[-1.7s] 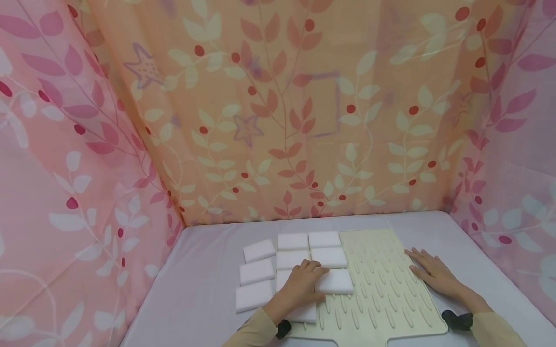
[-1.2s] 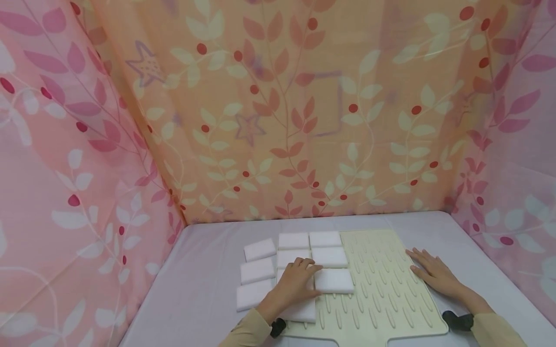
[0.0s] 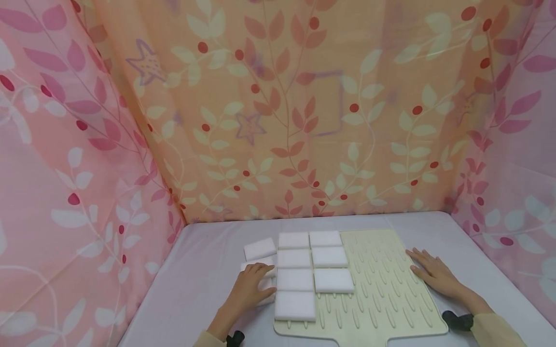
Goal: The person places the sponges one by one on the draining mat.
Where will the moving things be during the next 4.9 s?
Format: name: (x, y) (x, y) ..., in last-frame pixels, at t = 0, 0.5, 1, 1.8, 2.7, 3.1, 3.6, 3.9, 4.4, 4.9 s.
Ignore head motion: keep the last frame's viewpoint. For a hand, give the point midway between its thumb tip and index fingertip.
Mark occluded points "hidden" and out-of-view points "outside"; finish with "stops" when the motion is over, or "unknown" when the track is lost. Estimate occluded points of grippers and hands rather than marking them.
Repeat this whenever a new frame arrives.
white rectangular sponge: (254, 293) (254, 293) (257, 294) (251, 295) (270, 285) (287, 284) (310, 287) (322, 292) (335, 300) (339, 304)
left hand: (273, 280) (257, 288) (251, 295) (243, 296) (263, 288) (280, 288) (304, 291) (316, 295) (331, 304) (335, 308)

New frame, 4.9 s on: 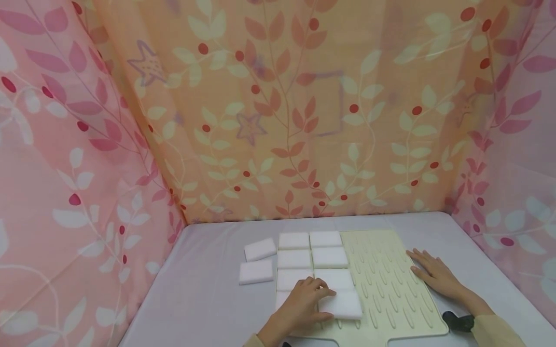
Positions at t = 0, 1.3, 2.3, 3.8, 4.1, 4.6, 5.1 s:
white rectangular sponge: (256, 272) (256, 272) (256, 272) (256, 272) (254, 273) (257, 268) (270, 264)
left hand: (335, 309) (323, 303) (273, 279) (244, 276) (242, 278) (245, 276) (259, 271)

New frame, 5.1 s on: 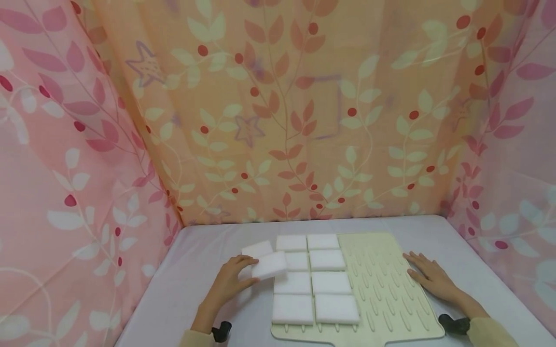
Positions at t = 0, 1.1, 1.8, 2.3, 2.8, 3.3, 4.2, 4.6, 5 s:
white rectangular sponge: (269, 265) (309, 262) (331, 264) (349, 267) (367, 271) (375, 279) stops
left hand: (256, 274) (297, 269) (320, 269) (338, 271) (355, 273) (365, 280) (361, 281) (347, 273) (327, 265)

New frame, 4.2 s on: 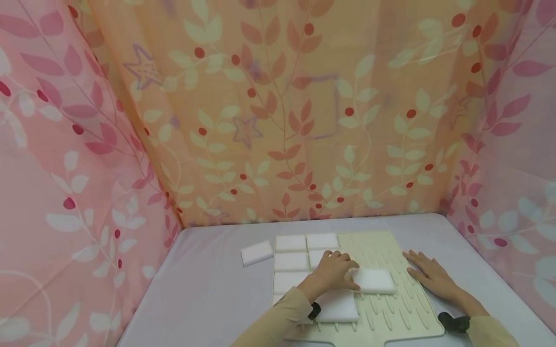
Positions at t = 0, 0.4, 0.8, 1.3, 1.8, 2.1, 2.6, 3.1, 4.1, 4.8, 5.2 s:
white rectangular sponge: (256, 253) (256, 253) (256, 253) (256, 253) (256, 253) (256, 253) (256, 253) (257, 252) (262, 244) (280, 243) (291, 243)
left hand: (360, 280) (346, 273) (326, 265) (306, 258) (285, 257) (272, 257) (253, 256) (246, 258) (252, 251) (272, 249) (283, 248)

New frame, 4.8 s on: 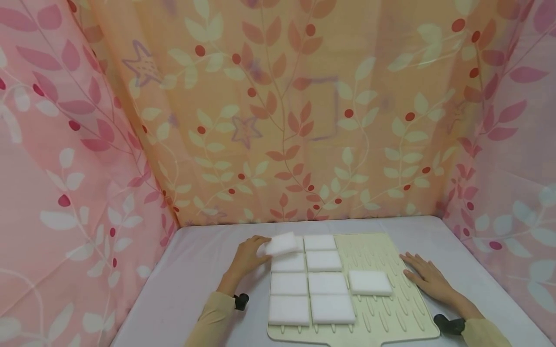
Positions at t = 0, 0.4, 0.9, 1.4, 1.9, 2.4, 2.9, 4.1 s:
white rectangular sponge: (281, 244) (291, 244) (304, 246) (316, 247) (326, 246) (340, 247) (349, 249) (356, 257)
left hand: (269, 249) (281, 249) (294, 249) (307, 249) (318, 249) (332, 250) (344, 252) (347, 252)

